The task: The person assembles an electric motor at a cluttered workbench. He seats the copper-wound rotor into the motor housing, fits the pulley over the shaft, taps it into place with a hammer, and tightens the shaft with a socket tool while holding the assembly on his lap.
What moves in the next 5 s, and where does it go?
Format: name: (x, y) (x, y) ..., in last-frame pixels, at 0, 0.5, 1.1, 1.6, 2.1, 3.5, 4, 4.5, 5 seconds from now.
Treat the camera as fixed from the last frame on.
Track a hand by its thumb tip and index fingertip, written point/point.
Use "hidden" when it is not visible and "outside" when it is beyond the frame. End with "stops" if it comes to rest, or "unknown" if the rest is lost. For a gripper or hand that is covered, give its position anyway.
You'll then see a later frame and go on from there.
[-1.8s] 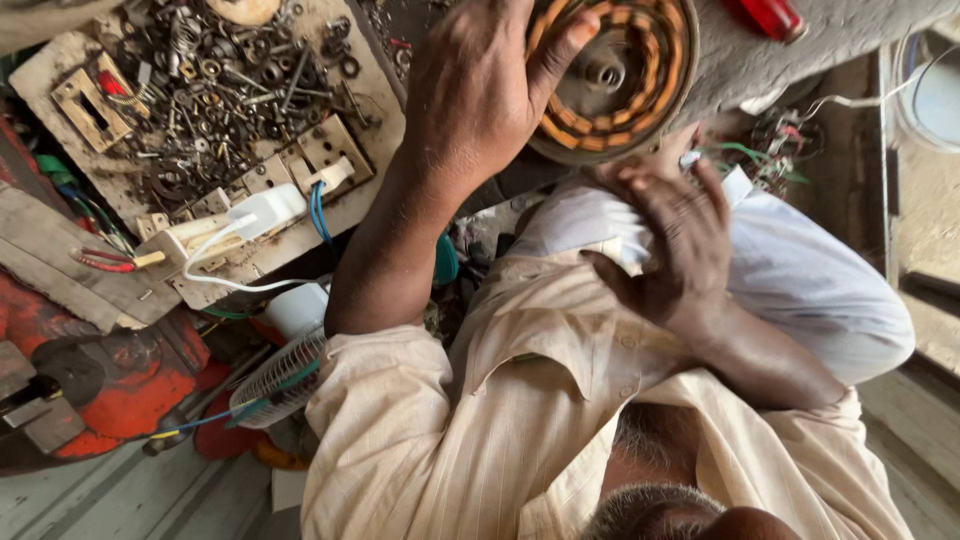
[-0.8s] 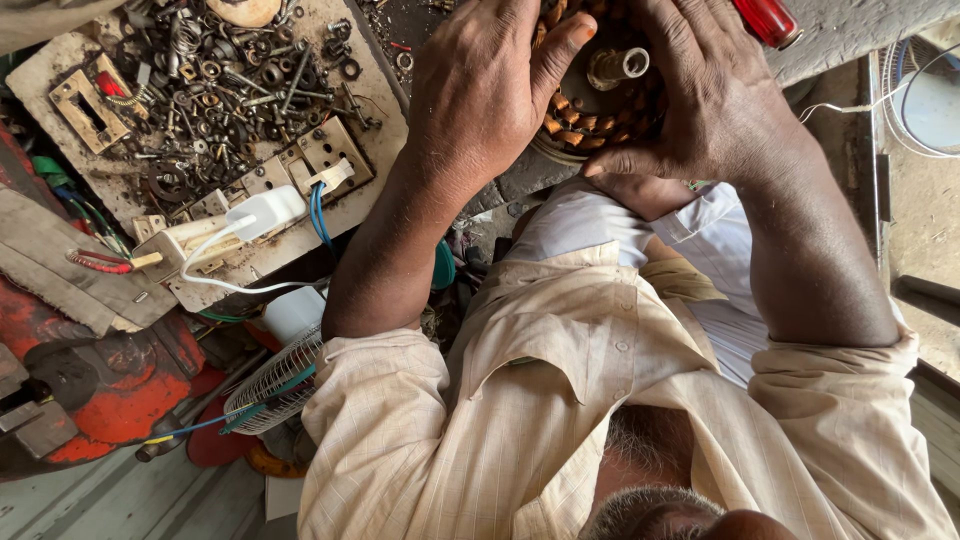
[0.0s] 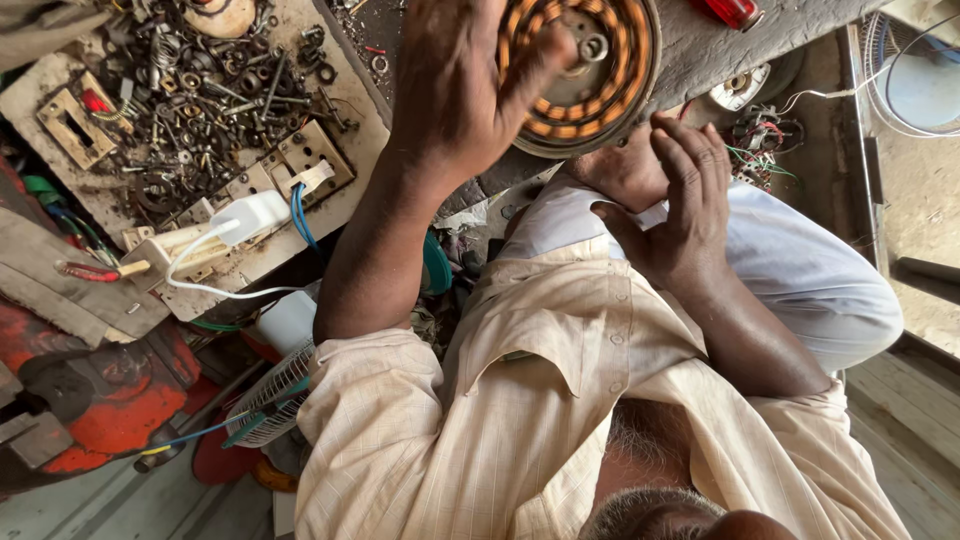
motor assembly with copper windings and round metal housing: (579, 61) (582, 59) (579, 37) (533, 21) (580, 25) (552, 23) (531, 21) stops
right hand: (592, 205)/(661, 132) (590, 210)/(646, 136) (584, 205)/(641, 130) (553, 211)/(720, 42) (509, 196)/outside (599, 178)/outside (596, 190)/(674, 81) (568, 179)/(651, 113) (551, 159)/(618, 55)

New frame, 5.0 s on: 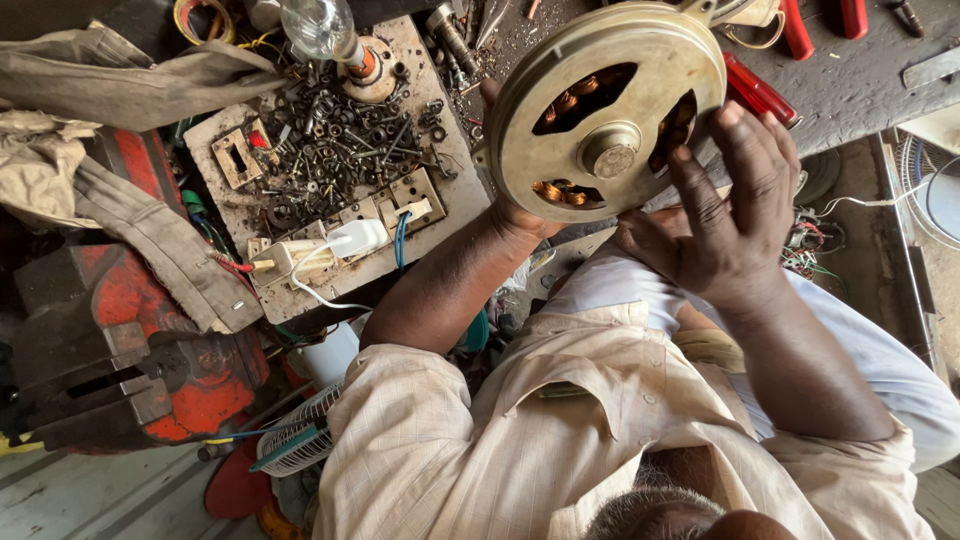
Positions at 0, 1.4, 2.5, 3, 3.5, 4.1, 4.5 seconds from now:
motor assembly with copper windings and round metal housing: (609, 117) hidden hidden hidden hidden hidden (728, 131)
right hand: (618, 222)/(684, 144) (682, 229)/(728, 189) (694, 227)/(723, 203) (732, 172)/(772, 149) (757, 171)/(787, 148) (809, 131)/(827, 100) (694, 74)/(698, 36)

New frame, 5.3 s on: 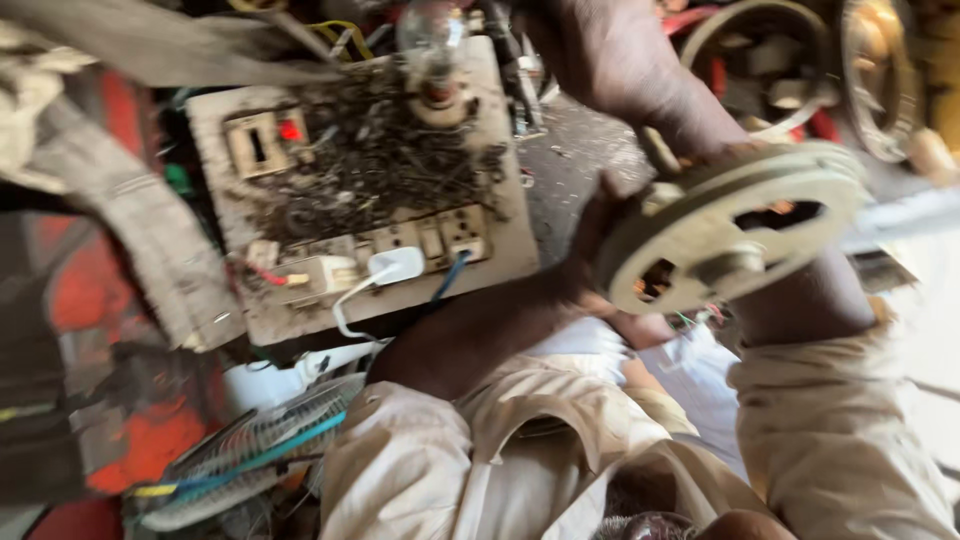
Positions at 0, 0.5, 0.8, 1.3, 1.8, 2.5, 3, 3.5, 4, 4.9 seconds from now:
motor assembly with copper windings and round metal housing: (730, 228) (676, 164) (666, 187) (672, 222) (658, 210) (644, 206) (592, 180) (656, 204) stops
ball-peen hammer with dark handle: hidden (943, 330) (753, 350) (697, 321) (701, 324) (673, 302) (715, 239) (747, 245) (793, 253) (818, 211)
left hand: (607, 183)/(676, 186) (573, 131)/(641, 121) (590, 141)/(654, 135) (572, 175)/(630, 171) (560, 175)/(619, 169) (557, 181)/(606, 163) (555, 179)/(617, 151) (590, 179)/(648, 156) stops
right hand: (516, 62)/outside (854, 338)/(897, 305) (685, 372)/(725, 348) (661, 363)/(706, 323) (655, 350)/(689, 319) (652, 348)/(693, 317) (730, 278)/(764, 252) (768, 248)/(800, 202) (706, 318)/(753, 280) (789, 241)/(801, 218)

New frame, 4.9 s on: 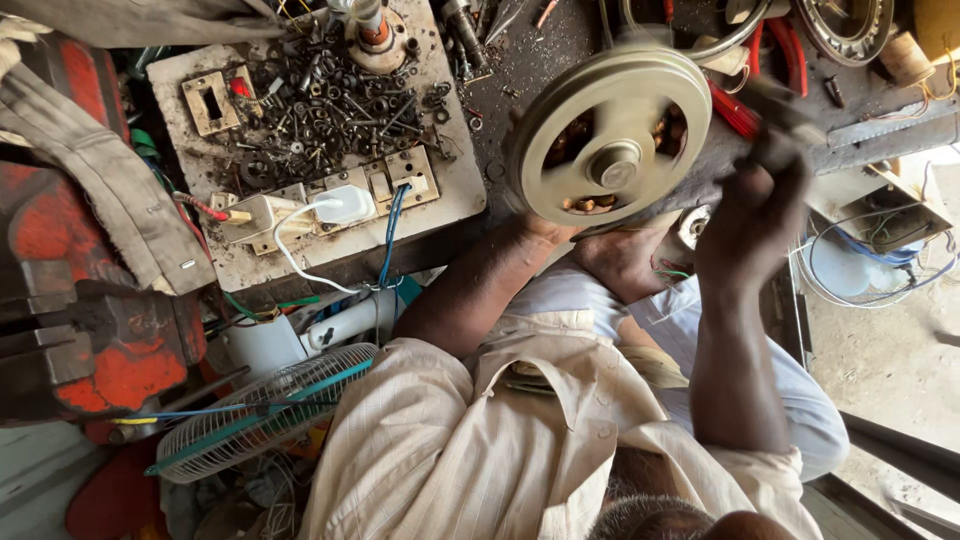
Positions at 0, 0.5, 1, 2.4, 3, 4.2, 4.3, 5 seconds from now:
motor assembly with copper windings and round metal housing: (612, 138) (608, 134) (609, 128) (608, 127) (603, 135) (566, 113) (556, 98) (596, 139)
ball-peen hammer with dark handle: (774, 132) (683, 233) (665, 205) (667, 224) (705, 109) (730, 195) (721, 182) (828, 163)
left hand: (545, 124)/(602, 102) (536, 124)/(590, 102) (537, 123)/(593, 103) (550, 121)/(605, 110) (557, 122)/(609, 108) (524, 122)/(570, 99) (510, 114)/(556, 87) (512, 119)/(580, 108)
right hand: (745, 166)/(761, 143) (678, 263)/(717, 202) (659, 248)/(697, 195) (661, 259)/(690, 207) (709, 171)/(737, 114) (713, 214)/(740, 175) (707, 198)/(721, 160) (689, 171)/(734, 135)

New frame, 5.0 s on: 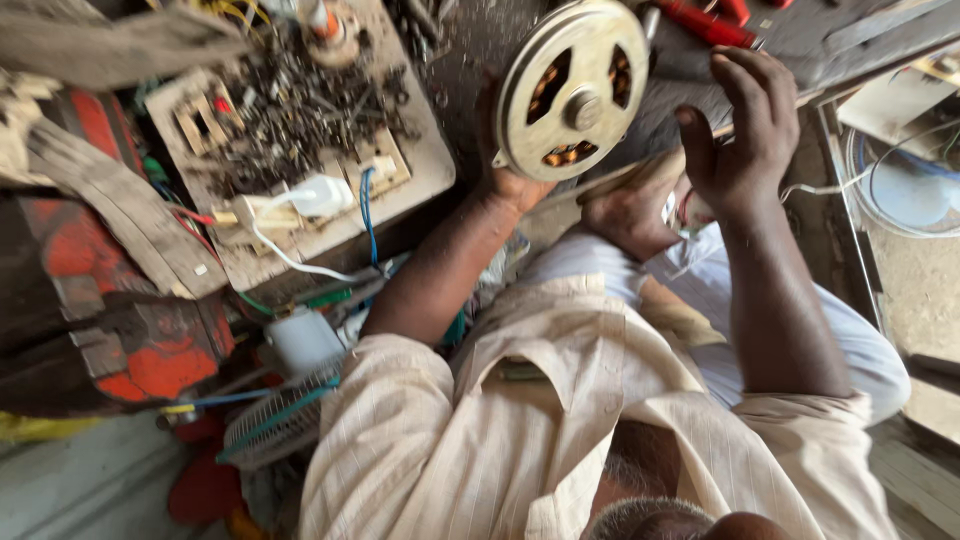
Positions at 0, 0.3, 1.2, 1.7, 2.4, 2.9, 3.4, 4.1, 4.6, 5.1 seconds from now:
motor assembly with copper windings and round metal housing: (573, 93) (638, 158) (620, 89) (600, 78) (597, 59) (597, 61) (603, 48) (600, 43) (601, 50) (605, 53)
left hand: (485, 89)/(552, 64) (587, 142)/(641, 145) (536, 88)/(618, 57) (558, 196)/(522, 121) (577, 159)/(557, 28) (573, 163)/(555, 28) (577, 150)/(555, 4) (576, 144)/(553, 7) (576, 151)/(553, 14) (576, 155)/(552, 12)
right hand: (672, 108)/(710, 59) (606, 217)/(668, 167) (628, 141)/(630, 66) (632, 114)/(617, 53) (617, 108)/(621, 12) (668, 155)/(735, 46) (679, 175)/(729, 82) (674, 152)/(730, 84) (645, 140)/(726, 53) (667, 113)/(708, 47)

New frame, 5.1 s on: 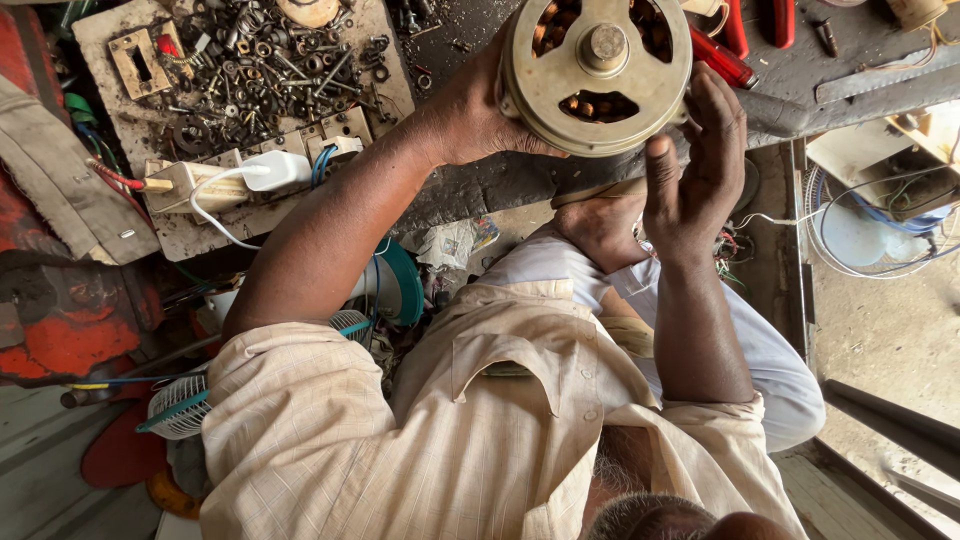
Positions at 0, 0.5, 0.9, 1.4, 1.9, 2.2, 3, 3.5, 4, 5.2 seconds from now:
motor assembly with copper windings and round metal housing: (598, 63) (597, 54) (594, 53) (591, 55) (588, 61) (590, 69) (586, 55) (578, 56) (594, 79) (603, 95)
left hand: (555, 163)/(550, 9) (556, 154)/(550, 13) (556, 153)/(551, 8) (551, 159)/(551, 11) (550, 162)/(549, 17) (549, 165)/(555, 53) (548, 150)/(542, 35) (552, 129)/(528, 50) (550, 144)/(521, 50) (537, 144)/(542, 70)
right hand: (652, 141)/(701, 78) (616, 279)/(632, 257) (608, 224)/(620, 214) (579, 142)/(607, 97) (560, 157)/(595, 96) (557, 168)/(582, 93) (568, 154)/(594, 64) (578, 130)/(628, 31) (577, 157)/(599, 74) (581, 158)/(613, 77)

